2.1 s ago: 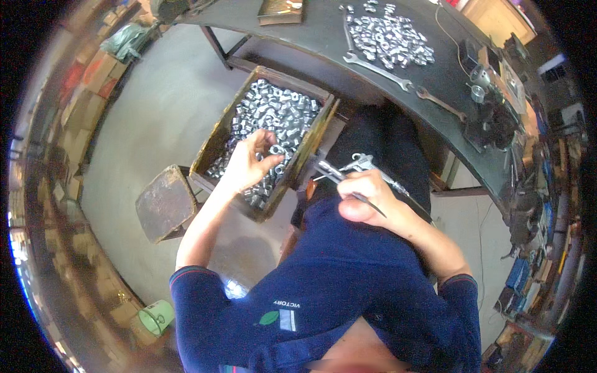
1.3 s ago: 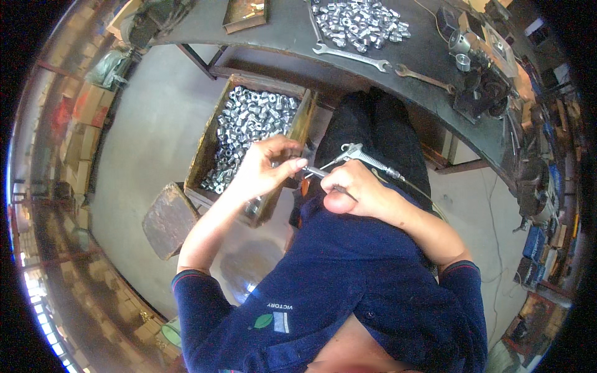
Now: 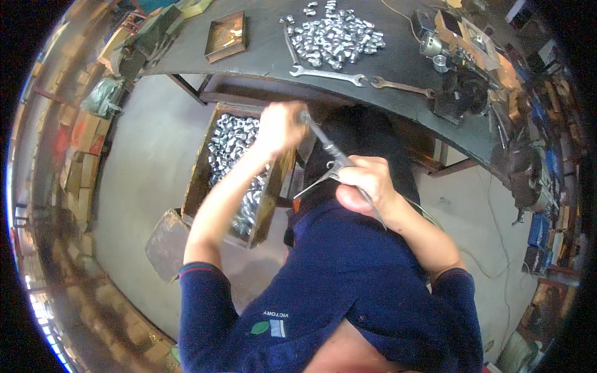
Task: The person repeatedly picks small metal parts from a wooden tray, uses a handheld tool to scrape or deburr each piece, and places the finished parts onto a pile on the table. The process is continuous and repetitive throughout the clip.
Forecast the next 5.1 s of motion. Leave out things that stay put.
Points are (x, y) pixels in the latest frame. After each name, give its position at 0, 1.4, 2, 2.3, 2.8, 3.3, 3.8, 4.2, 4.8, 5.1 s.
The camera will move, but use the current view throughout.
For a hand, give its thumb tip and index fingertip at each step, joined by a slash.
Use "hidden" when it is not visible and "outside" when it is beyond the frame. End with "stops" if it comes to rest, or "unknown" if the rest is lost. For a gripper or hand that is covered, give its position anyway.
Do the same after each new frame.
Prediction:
thin metal file and deburring tool bunch: (346, 165) (332, 180) (322, 186) (312, 193) (310, 198) (316, 192) (343, 188) (326, 173) (368, 170) (355, 181)
small silver metal fitting: hidden hidden (243, 186) (273, 184) (282, 190) (287, 179) (277, 169) (302, 160) hidden hidden
left hand: (305, 124)/(304, 107) (241, 188)/(234, 188) (239, 189)/(241, 180) (260, 175)/(275, 175) (286, 176)/(288, 182) (298, 185)/(298, 175) (280, 171)/(280, 163) (303, 162)/(306, 151) (304, 51)/(297, 35) (246, 187)/(248, 168)
right hand: (340, 188)/(352, 186) (332, 204)/(344, 197) (324, 213)/(337, 204) (316, 219)/(325, 210) (318, 223)/(326, 216) (322, 213)/(326, 208) (340, 219)/(358, 211) (325, 196)/(338, 192) (361, 191)/(369, 189) (355, 201)/(366, 199)

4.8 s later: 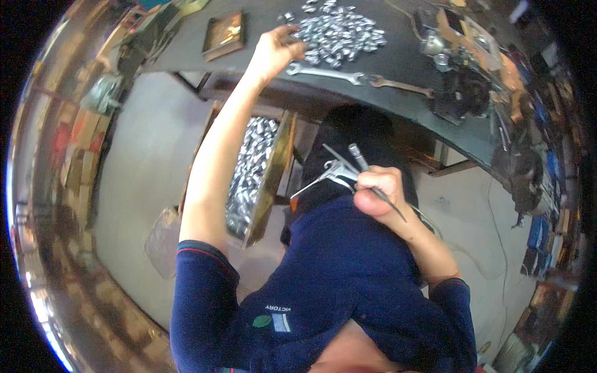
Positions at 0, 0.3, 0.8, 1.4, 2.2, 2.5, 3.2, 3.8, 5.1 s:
thin metal file and deburring tool bunch: (364, 173) (351, 184) (343, 183) (309, 200) (324, 196) (338, 200) (364, 168) (362, 184) (312, 205)
small silver metal fitting: hidden hidden (242, 191) (271, 190) (263, 167) (268, 169) (311, 105) hidden hidden
left hand: (301, 50)/(294, 33) (243, 187)/(245, 168) (248, 196)/(242, 193) (262, 186)/(275, 182) (278, 177)/(276, 164) (274, 173)/(269, 159) (310, 111)/(310, 97) (241, 167)/(241, 149) (256, 178)/(279, 190)
right hand: (357, 194)/(364, 193) (351, 205)/(362, 202) (341, 208)/(355, 202) (314, 226)/(323, 217) (330, 218)/(342, 210) (337, 235)/(354, 226) (352, 193)/(365, 193) (355, 207)/(368, 204) (315, 231)/(326, 222)

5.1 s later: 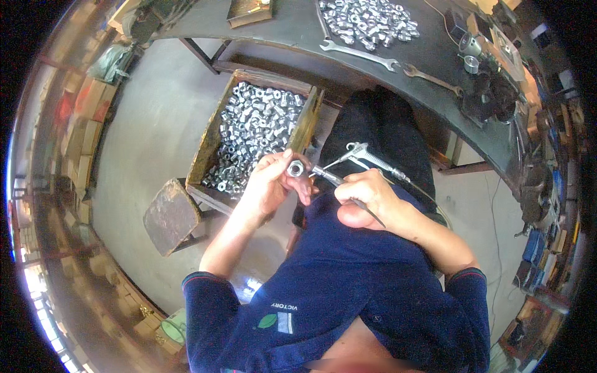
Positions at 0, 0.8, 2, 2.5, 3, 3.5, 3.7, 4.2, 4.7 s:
thin metal file and deburring tool bunch: (341, 185) (340, 182) (427, 146) (399, 165) (377, 166) (368, 170) (374, 173) (370, 173) (367, 173)
small silver metal fitting: (297, 168) (308, 162) (364, 54) hidden hidden hidden hidden hidden hidden
left hand: (284, 150)/(306, 166) (317, 170)/(315, 156) (367, 59)/(364, 44) (257, 153)/(260, 135) (263, 180)/(264, 171) (255, 175)/(245, 174) (257, 169)/(245, 165) (251, 164)/(246, 155) (248, 170)/(242, 166)
right hand: (342, 213)/(355, 205) (340, 207)/(353, 201) (415, 166)/(429, 170) (394, 188)/(405, 186) (370, 191)/(386, 185) (364, 197)/(380, 193) stops

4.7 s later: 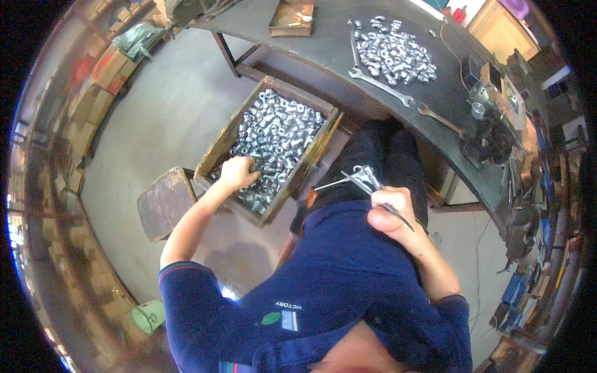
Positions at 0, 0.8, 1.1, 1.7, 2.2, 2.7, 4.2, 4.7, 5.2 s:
thin metal file and deburring tool bunch: (375, 191) (354, 194) (347, 197) (352, 195) (358, 195) (373, 198) (377, 179) (385, 191) (414, 197)
small silver metal fitting: (255, 166) (317, 171) (321, 179) (328, 173) (337, 176) (348, 167) (374, 132) (382, 143) (343, 145)
left hand: (257, 173)/(251, 168) (307, 156)/(321, 174) (326, 173)/(324, 173) (331, 177)/(333, 170) (343, 177)/(343, 172) (350, 172)/(355, 166) (366, 127)/(375, 123) (366, 124)/(381, 134) (346, 152)/(345, 135)
right hand: (370, 214)/(383, 212) (348, 220)/(360, 214) (346, 221)/(355, 215) (349, 217)/(357, 214) (356, 214)/(362, 212) (370, 204)/(378, 209) (374, 194)/(381, 198) (382, 206)/(396, 208) (405, 224)/(415, 220)

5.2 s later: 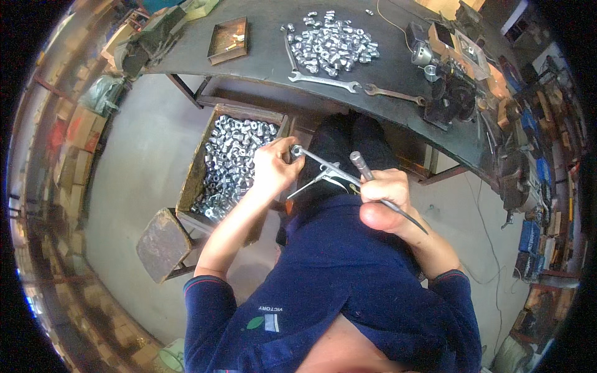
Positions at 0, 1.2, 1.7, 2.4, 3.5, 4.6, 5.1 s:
thin metal file and deburring tool bunch: (367, 182) (369, 172) (352, 178) (337, 187) (322, 198) (352, 170) (358, 176)
small silver metal fitting: hidden hidden hidden (240, 183) (287, 180) (309, 123) hidden
left hand: (301, 156)/(295, 140) (261, 95)/(261, 89) (244, 196)/(238, 186) (243, 187)/(243, 177) (290, 185)/(293, 174) (311, 126)/(313, 115) (271, 88)/(269, 73)
right hand: (363, 211)/(377, 204) (362, 192)/(373, 191) (348, 197)/(359, 194) (333, 211)/(348, 204) (328, 217)/(338, 211) (345, 193)/(357, 191) (351, 196)/(361, 194)

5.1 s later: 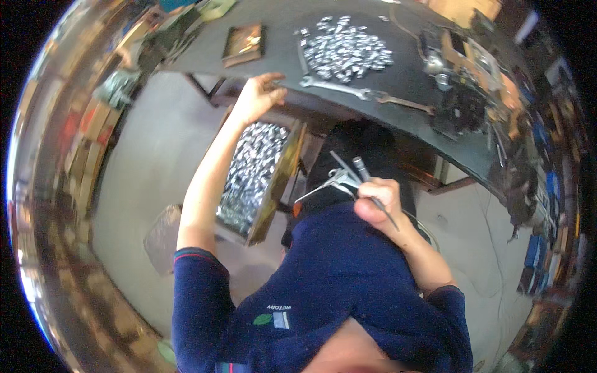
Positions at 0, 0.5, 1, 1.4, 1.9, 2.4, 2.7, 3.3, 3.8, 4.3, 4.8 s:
thin metal file and deburring tool bunch: (365, 184) (350, 189) (350, 190) (343, 197) (323, 202) (317, 205) (333, 202) (322, 196) (360, 190) (351, 196) (345, 199)
small silver metal fitting: hidden hidden (254, 183) (245, 185) (289, 189) (291, 191) (285, 179) (301, 181) hidden hidden hidden
left hand: (283, 93)/(281, 78) (250, 192)/(247, 179) (256, 188)/(253, 181) (251, 186)/(246, 185) (276, 182)/(293, 182) (293, 196)/(295, 188) (288, 189)/(286, 176) (305, 187)/(304, 172) (319, 52)/(311, 38) (244, 200)/(247, 184) (251, 202)/(253, 192)
right hand: (357, 203)/(367, 202) (349, 206)/(358, 205) (346, 214)/(358, 210) (337, 217)/(351, 212) (324, 225)/(335, 216) (321, 227)/(329, 222) (334, 222)/(343, 217) (324, 217)/(333, 215) (350, 213)/(368, 211) (347, 219)/(358, 216) (342, 224)/(354, 218)

